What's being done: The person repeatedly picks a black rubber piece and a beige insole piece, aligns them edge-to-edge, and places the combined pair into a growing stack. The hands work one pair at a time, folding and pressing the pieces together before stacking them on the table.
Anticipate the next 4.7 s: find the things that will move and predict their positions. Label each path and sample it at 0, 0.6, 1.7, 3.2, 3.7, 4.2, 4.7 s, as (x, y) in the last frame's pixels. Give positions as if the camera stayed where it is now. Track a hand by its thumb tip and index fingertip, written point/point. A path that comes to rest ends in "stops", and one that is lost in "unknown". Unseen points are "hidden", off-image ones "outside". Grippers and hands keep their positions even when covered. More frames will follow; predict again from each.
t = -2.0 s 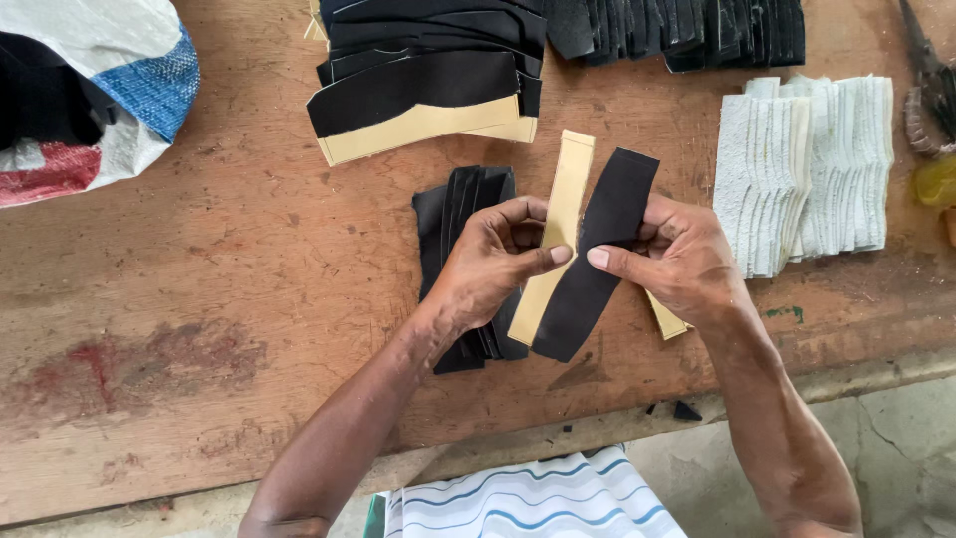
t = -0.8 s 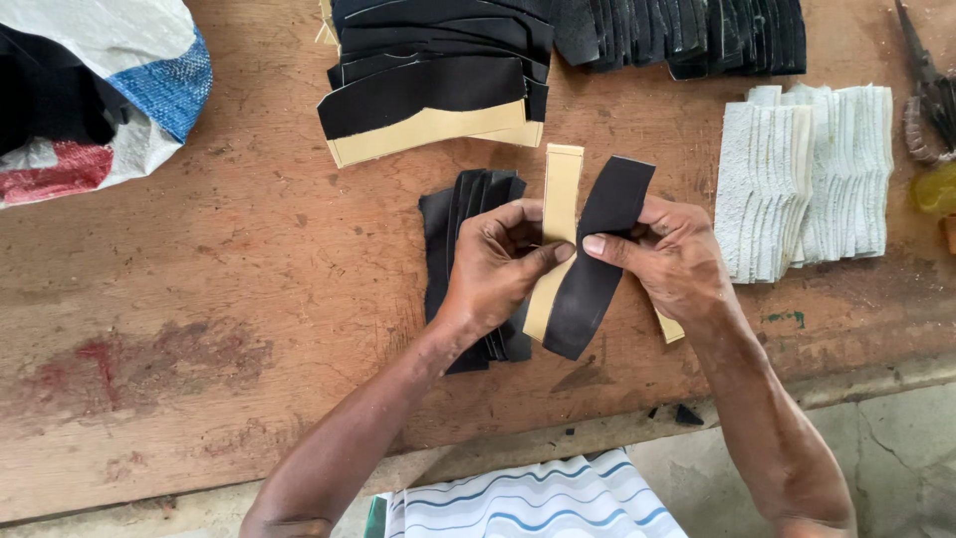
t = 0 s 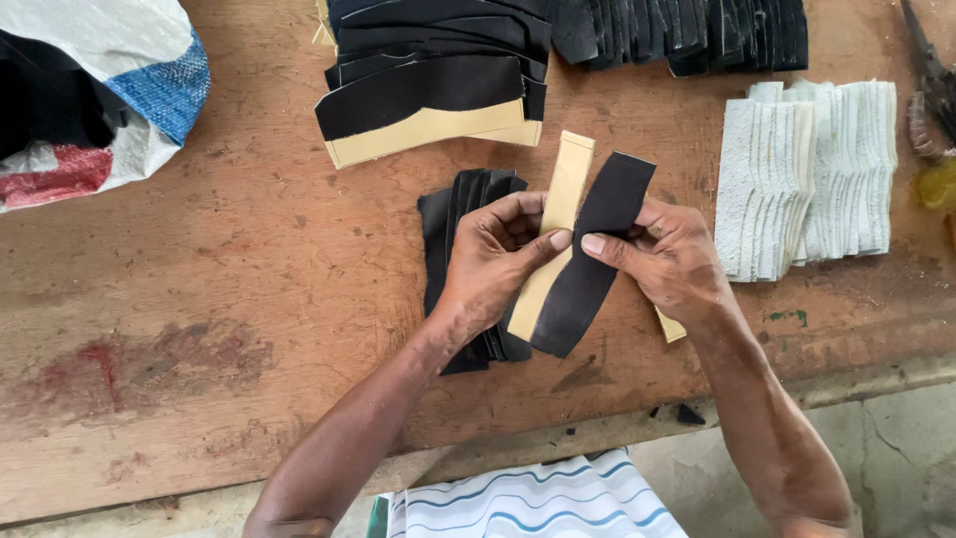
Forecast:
beige insole strip: (554, 239) (552, 253) (546, 265) (543, 281) (546, 285) stops
black rubber piece: (597, 254) (593, 265) (586, 270) (583, 283) (585, 288) stops
left hand: (566, 237)/(565, 208) (568, 246)/(566, 205) (563, 230)/(558, 182) (558, 225)/(550, 176) (556, 225)/(551, 177) (555, 219)/(554, 172) (558, 227)/(555, 178)
right hand: (590, 243)/(583, 218) (594, 239)/(589, 218) (586, 230)/(577, 208) (588, 226)/(585, 212) (578, 228)/(579, 213) (584, 218)/(582, 205) (582, 218)/(577, 206)

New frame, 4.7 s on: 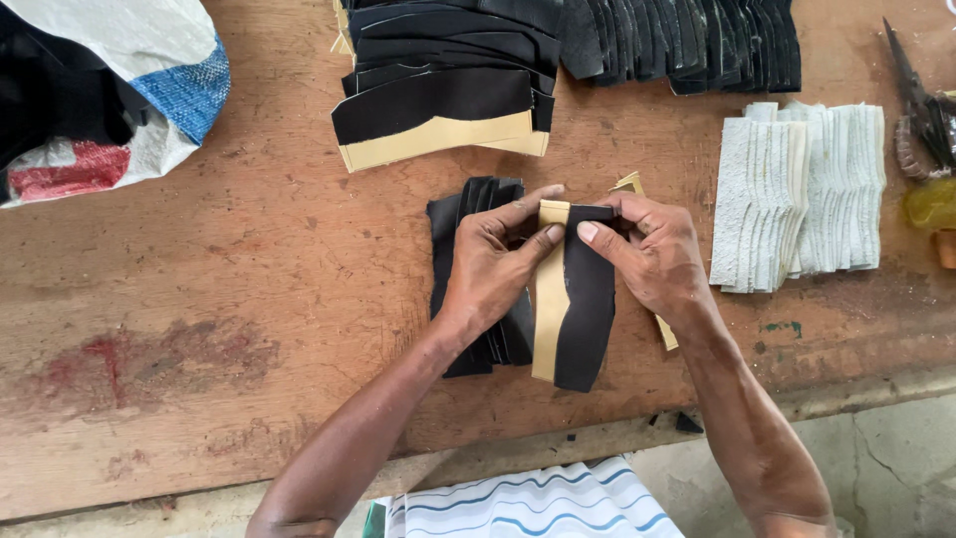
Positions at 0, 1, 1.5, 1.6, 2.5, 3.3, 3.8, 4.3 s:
beige insole strip: (551, 296) (550, 297) (555, 301) (559, 302) (560, 304) (553, 290) (540, 260) (420, 123)
black rubber piece: (592, 296) (588, 296) (593, 300) (598, 299) (599, 302) (585, 272) (569, 235) (423, 86)
left hand: (561, 236)/(559, 189) (557, 234)/(549, 190) (556, 236)/(560, 212) (558, 237)/(562, 212) (552, 221)/(563, 219) (532, 207)/(539, 215) (512, 193)/(506, 177) (331, 154)/(319, 134)
right hand: (584, 228)/(579, 217) (580, 233)/(579, 219) (576, 229)/(576, 217) (579, 229)/(577, 217) (581, 226)/(577, 216) (570, 286)/(573, 252) (565, 276)/(571, 239) (477, 143)/(458, 56)

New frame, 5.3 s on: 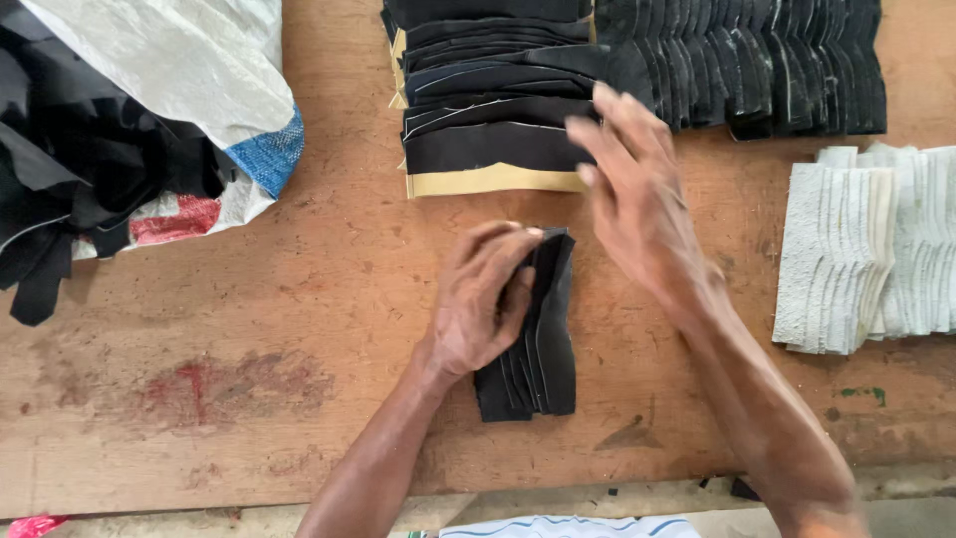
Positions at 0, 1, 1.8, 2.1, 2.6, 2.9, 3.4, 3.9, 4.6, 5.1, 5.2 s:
beige insole strip: hidden (684, 302) (601, 441) (625, 403) (604, 470) (622, 432) (608, 335) (691, 362) (648, 296) (641, 287) (641, 288)
beige insole strip: hidden hidden (676, 316) (681, 333) (720, 347) (715, 318) stops
black rubber piece: hidden hidden hidden hidden hidden (538, 314) (554, 312) (628, 407) (574, 281) (593, 281) (596, 285)
left hand: (529, 267)/(536, 228) (523, 268)/(533, 247) (651, 276)/(676, 257) (599, 266)/(645, 262) (679, 307)/(694, 311) (650, 256)/(680, 237) (549, 291)/(547, 288) (586, 313)/(572, 299) (584, 285)/(585, 254) (594, 292)/(595, 258) (596, 295)/(601, 261)
right hand: (580, 163)/(567, 127) (666, 297)/(671, 263) (621, 441)/(615, 427) (622, 406)/(622, 389) (604, 494)/(591, 481) (607, 416)/(591, 370) (593, 323)/(586, 307) (673, 352)/(660, 342) (663, 284)/(666, 266) (645, 292)/(645, 260) (643, 300)/(645, 264)

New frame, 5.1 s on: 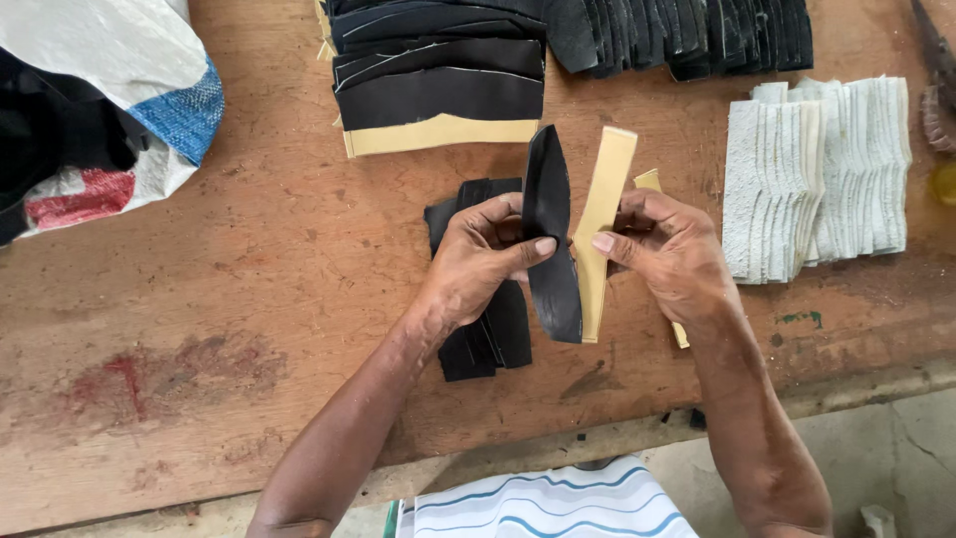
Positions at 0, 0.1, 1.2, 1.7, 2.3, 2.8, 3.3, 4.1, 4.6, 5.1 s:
left hand: (551, 246)/(550, 213) (553, 249)/(555, 216) (553, 254)/(560, 214) (552, 251)/(559, 205) (561, 254)/(567, 217) (563, 252)/(561, 222) (564, 253)/(562, 225) (565, 265)/(571, 205) (564, 258)/(568, 221) (566, 260)/(567, 224)
right hand: (600, 242)/(598, 212) (599, 250)/(598, 215) (596, 252)/(606, 221) (594, 247)/(600, 216) (597, 251)/(608, 223) (589, 251)/(594, 221) (586, 253)/(592, 226) (591, 256)/(581, 214) (590, 252)/(591, 224) (584, 257)/(588, 234)

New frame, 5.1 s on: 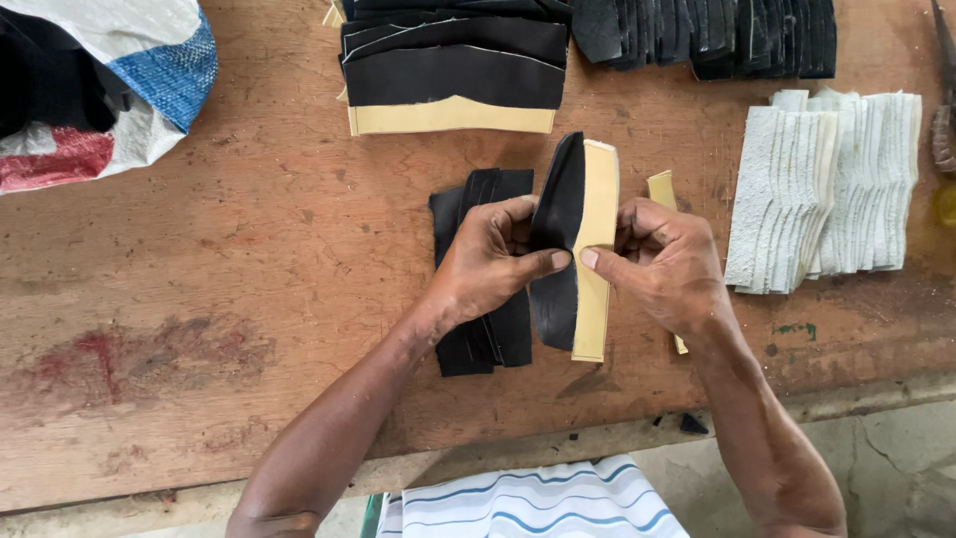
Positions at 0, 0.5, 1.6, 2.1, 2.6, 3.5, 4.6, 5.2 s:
beige insole strip: (595, 251) (596, 256) (585, 255) (588, 258) (581, 257) (579, 268) (583, 285) (583, 287)
black rubber piece: (554, 245) (557, 246) (546, 239) (551, 243) (543, 241) (543, 254) (546, 277) (546, 277)
left hand: (569, 257)/(572, 220) (575, 261)/(575, 233) (564, 244)/(559, 221) (566, 246)/(565, 217) (560, 238)/(556, 216) (567, 242)/(558, 215) (558, 233)/(557, 207) (558, 225)/(560, 204)
right hand: (587, 255)/(592, 231) (594, 260)/(590, 230) (578, 248)/(576, 229) (591, 245)/(588, 227) (583, 239)/(584, 220) (585, 241)/(584, 228) (597, 226)/(596, 215) (596, 231)/(595, 215)

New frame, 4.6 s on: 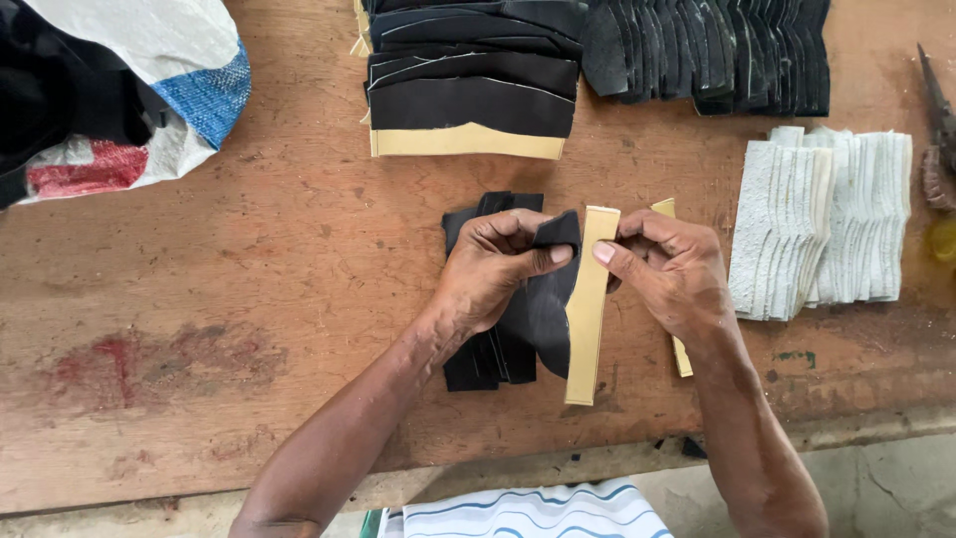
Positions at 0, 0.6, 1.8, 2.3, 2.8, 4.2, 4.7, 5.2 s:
beige insole strip: (587, 306) (587, 308) (596, 331) (597, 333) (593, 321) (597, 324) stops
black rubber piece: (551, 297) (550, 297) (559, 318) (561, 321) (558, 306) (560, 315) (565, 311) (568, 310)
left hand: (563, 255)/(563, 230) (563, 247)/(566, 227) (575, 256)/(581, 249) (577, 270)/(584, 260) (575, 265)/(580, 234) (582, 267)/(582, 241) (582, 264)/(584, 231) (584, 260)/(592, 241)
right hand: (601, 250)/(600, 239) (601, 254)/(600, 239) (605, 277)/(603, 266) (606, 283)/(609, 278) (608, 269)/(608, 258) (603, 271)/(605, 268) (608, 255)/(608, 235) (608, 253)/(610, 234)

